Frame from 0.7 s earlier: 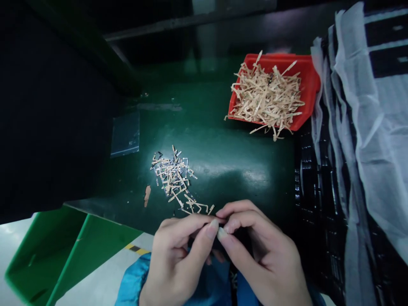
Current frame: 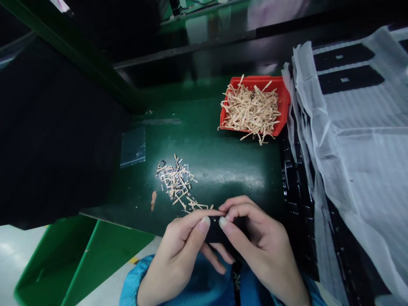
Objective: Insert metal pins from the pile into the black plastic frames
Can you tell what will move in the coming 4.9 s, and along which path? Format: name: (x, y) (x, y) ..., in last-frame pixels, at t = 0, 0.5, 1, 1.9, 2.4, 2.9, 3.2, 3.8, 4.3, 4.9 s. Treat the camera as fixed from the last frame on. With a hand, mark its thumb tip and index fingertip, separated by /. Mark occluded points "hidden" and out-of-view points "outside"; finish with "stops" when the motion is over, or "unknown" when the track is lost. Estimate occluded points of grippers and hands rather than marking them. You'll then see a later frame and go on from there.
black plastic frame plate: (223, 231) (224, 232) (227, 233) (226, 233) (230, 234) (230, 233) (230, 234) (230, 234) (228, 238) (229, 238)
left hand: (265, 214)/(279, 215) (266, 214)/(280, 214) (267, 213)/(283, 217) (273, 220)/(284, 210) (263, 208)/(280, 208) (267, 213)/(278, 203) (278, 228)/(282, 208) (282, 222)/(285, 212) (278, 220)/(278, 210) (266, 211)/(270, 204)
right hand: (281, 218)/(283, 226) (282, 219)/(283, 226) (280, 216)/(284, 223) (282, 215)/(282, 221) (294, 221)/(280, 220) (305, 208)/(282, 218) (284, 215)/(286, 221) (286, 214)/(286, 224) (287, 219)/(280, 223) (313, 213)/(279, 219)

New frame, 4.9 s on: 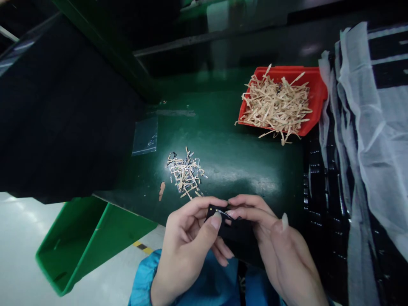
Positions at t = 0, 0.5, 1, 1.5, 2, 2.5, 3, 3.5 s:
black plastic frame plate: (236, 231) (233, 234) (234, 236) (236, 238) (238, 231) (237, 234) (237, 236) (222, 227)
left hand: (277, 209)/(281, 202) (275, 213)/(281, 205) (276, 211)/(285, 205) (272, 207)/(285, 209) (284, 214)/(290, 206) (279, 219)/(290, 207) (280, 212)/(292, 213) (243, 194)/(251, 197)
right hand: (330, 218)/(291, 219) (340, 231)/(285, 219) (323, 225)/(290, 218) (306, 222)/(289, 221) (301, 217)/(303, 227) (298, 216)/(299, 225) (296, 219)/(300, 229) (296, 223)/(292, 200)

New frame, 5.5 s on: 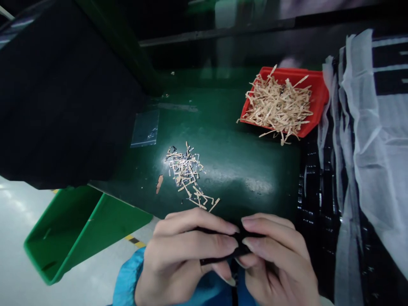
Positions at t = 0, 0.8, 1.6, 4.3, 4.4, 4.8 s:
black plastic frame plate: (232, 245) (230, 258) (215, 264) hidden (212, 289) (209, 273)
left hand: (292, 262)/(300, 251) (281, 255)/(294, 248) (282, 256)/(290, 257) (291, 297)/(291, 270) (289, 290)/(290, 267) (282, 265)/(294, 255)
right hand: (305, 239)/(303, 248) (305, 245)/(300, 249) (297, 244)/(284, 257) unknown

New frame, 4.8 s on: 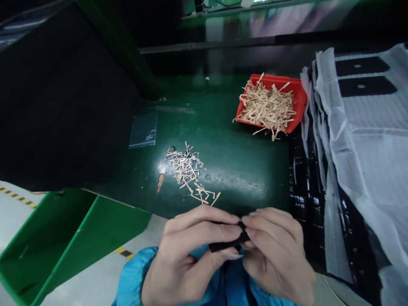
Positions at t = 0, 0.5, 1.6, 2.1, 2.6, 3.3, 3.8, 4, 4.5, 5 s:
black plastic frame plate: (232, 241) (229, 218) hidden (219, 80) (219, 80) (219, 80) (219, 80) hidden hidden hidden
thin black L-shaped strip: hidden hidden hidden hidden hidden hidden (181, 186) (185, 188) (184, 193) (187, 194)
tan backing paper strip: hidden hidden hidden hidden hidden hidden (183, 185) (186, 186) (185, 191) (188, 193)
left hand: (289, 248)/(300, 234) (284, 238)/(301, 232) (296, 65)/(291, 53) (250, 169)/(251, 165) (230, 153)/(230, 161) (236, 153)/(237, 151) (236, 151)/(243, 156) (241, 151)/(246, 158) (237, 148)/(243, 155) (235, 163)/(228, 148)

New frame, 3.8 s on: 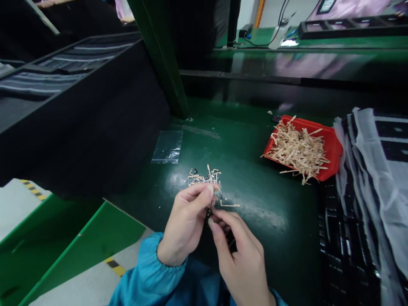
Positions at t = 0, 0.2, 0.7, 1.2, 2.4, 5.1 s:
thin black L-shaped strip: (210, 211) (212, 213) (211, 218) (213, 219) (165, 180) hidden
tan backing paper strip: (211, 209) (213, 211) (212, 216) (213, 218) (331, 210) hidden
left hand: (272, 185)/(273, 188) (275, 185)/(275, 189) (270, 180)/(270, 185) (263, 193)/(260, 177) (212, 181)/(215, 178) (330, 187)/(330, 178)
right hand: (271, 221)/(266, 213) (273, 221)/(264, 218) (275, 226)/(264, 219) (276, 227)/(265, 221) (363, 223)/(381, 190) unknown

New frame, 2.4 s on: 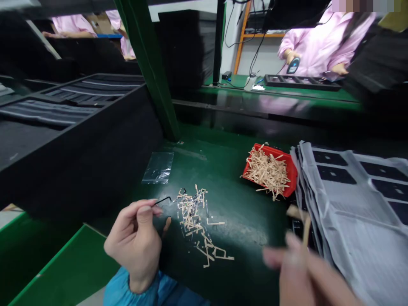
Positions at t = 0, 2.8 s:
left hand: (205, 201)/(208, 199) (309, 204)/(308, 196)

